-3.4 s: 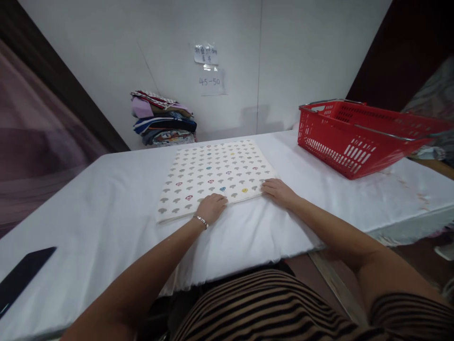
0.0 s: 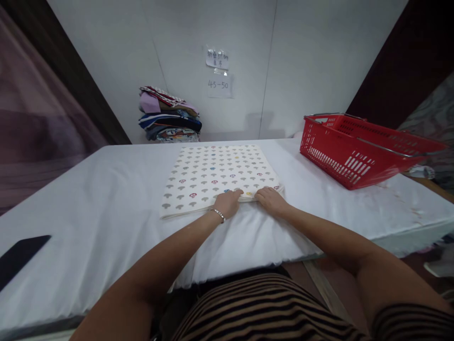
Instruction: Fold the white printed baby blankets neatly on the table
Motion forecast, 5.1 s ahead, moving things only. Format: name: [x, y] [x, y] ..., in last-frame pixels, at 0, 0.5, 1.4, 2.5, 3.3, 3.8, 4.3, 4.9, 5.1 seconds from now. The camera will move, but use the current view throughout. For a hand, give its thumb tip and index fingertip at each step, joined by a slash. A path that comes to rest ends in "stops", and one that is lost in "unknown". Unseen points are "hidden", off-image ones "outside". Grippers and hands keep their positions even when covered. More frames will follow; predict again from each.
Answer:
left hand: [235, 202]/[241, 194] [233, 201]/[237, 196] [237, 205]/[243, 200] [240, 204]/[245, 203] stops
right hand: [259, 200]/[256, 200] [257, 199]/[253, 198] [257, 202]/[257, 205] [257, 205]/[256, 206] [289, 192]/[282, 188] [283, 187]/[277, 187] [285, 195]/[278, 193] [288, 194]/[280, 192] [282, 196]/[277, 193]

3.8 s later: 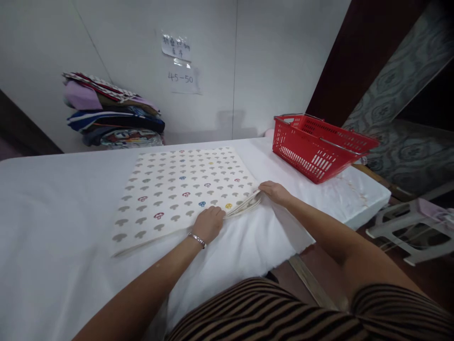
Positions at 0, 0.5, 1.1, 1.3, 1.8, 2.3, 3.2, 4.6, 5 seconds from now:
left hand: [219, 220]/[223, 219] [220, 219]/[223, 219] [221, 218]/[224, 218] [221, 218]/[224, 217] [222, 218]/[225, 218] [221, 218]/[223, 216] [171, 230]/[179, 223] [180, 237]/[182, 239] [166, 242]/[175, 235]
right hand: [262, 192]/[256, 192] [264, 200]/[257, 198] [267, 198]/[259, 196] [262, 201]/[257, 198] [260, 205]/[254, 203] [229, 217]/[226, 217] [217, 219]/[208, 216] [202, 229]/[199, 228] [196, 232]/[194, 231]

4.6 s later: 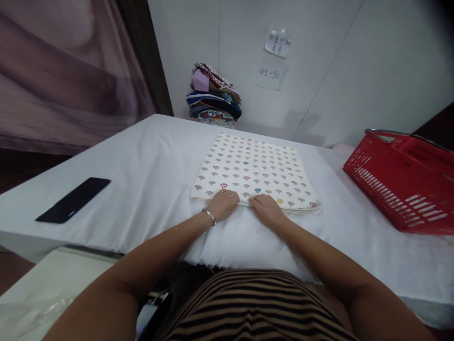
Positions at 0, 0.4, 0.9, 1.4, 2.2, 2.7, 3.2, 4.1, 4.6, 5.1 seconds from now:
left hand: [236, 203]/[236, 205] [226, 201]/[232, 199] [225, 201]/[226, 202] [227, 200]/[225, 204] [228, 200]/[226, 202] [221, 201]/[222, 203] [193, 197]/[192, 194] [189, 199]/[189, 193] [189, 188]/[189, 186] [196, 180]/[193, 176]
right hand: [253, 206]/[250, 203] [248, 205]/[245, 204] [238, 206]/[237, 203] [241, 204]/[239, 206] [246, 204]/[237, 202] [237, 207]/[235, 209] [230, 208]/[233, 207] [217, 206]/[216, 204] [214, 206]/[207, 203] [214, 206]/[208, 203]

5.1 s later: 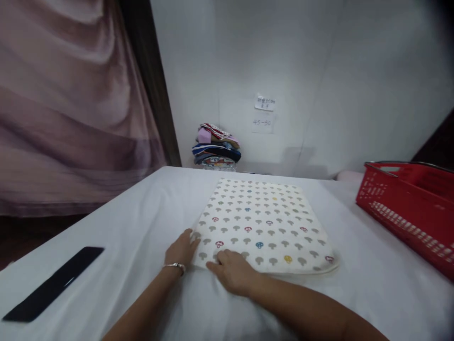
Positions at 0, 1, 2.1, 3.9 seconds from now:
left hand: [196, 238]/[194, 233] [219, 247]/[217, 232] [244, 267]/[245, 269] [222, 264]/[231, 252]
right hand: [215, 274]/[209, 268] [313, 246]/[313, 235] [285, 273]/[280, 271] unknown

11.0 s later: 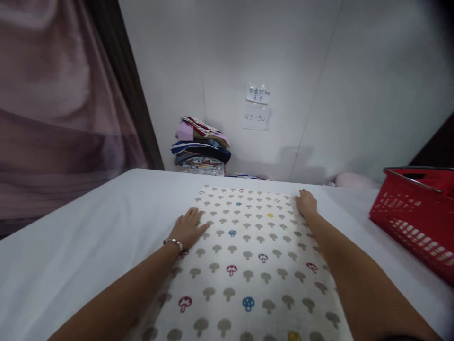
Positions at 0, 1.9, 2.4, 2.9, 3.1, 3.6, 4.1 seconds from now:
white mushroom-print baby blanket: [248, 249] [248, 249] [248, 249] [248, 249] [251, 259] [251, 265] [249, 267]
left hand: [207, 223]/[203, 212] [216, 197]/[211, 191] [200, 245]/[199, 225] [165, 269]/[172, 255] [126, 325]/[134, 307] outside outside
right hand: [297, 197]/[298, 193] [288, 207]/[291, 203] [308, 250]/[307, 238] unknown

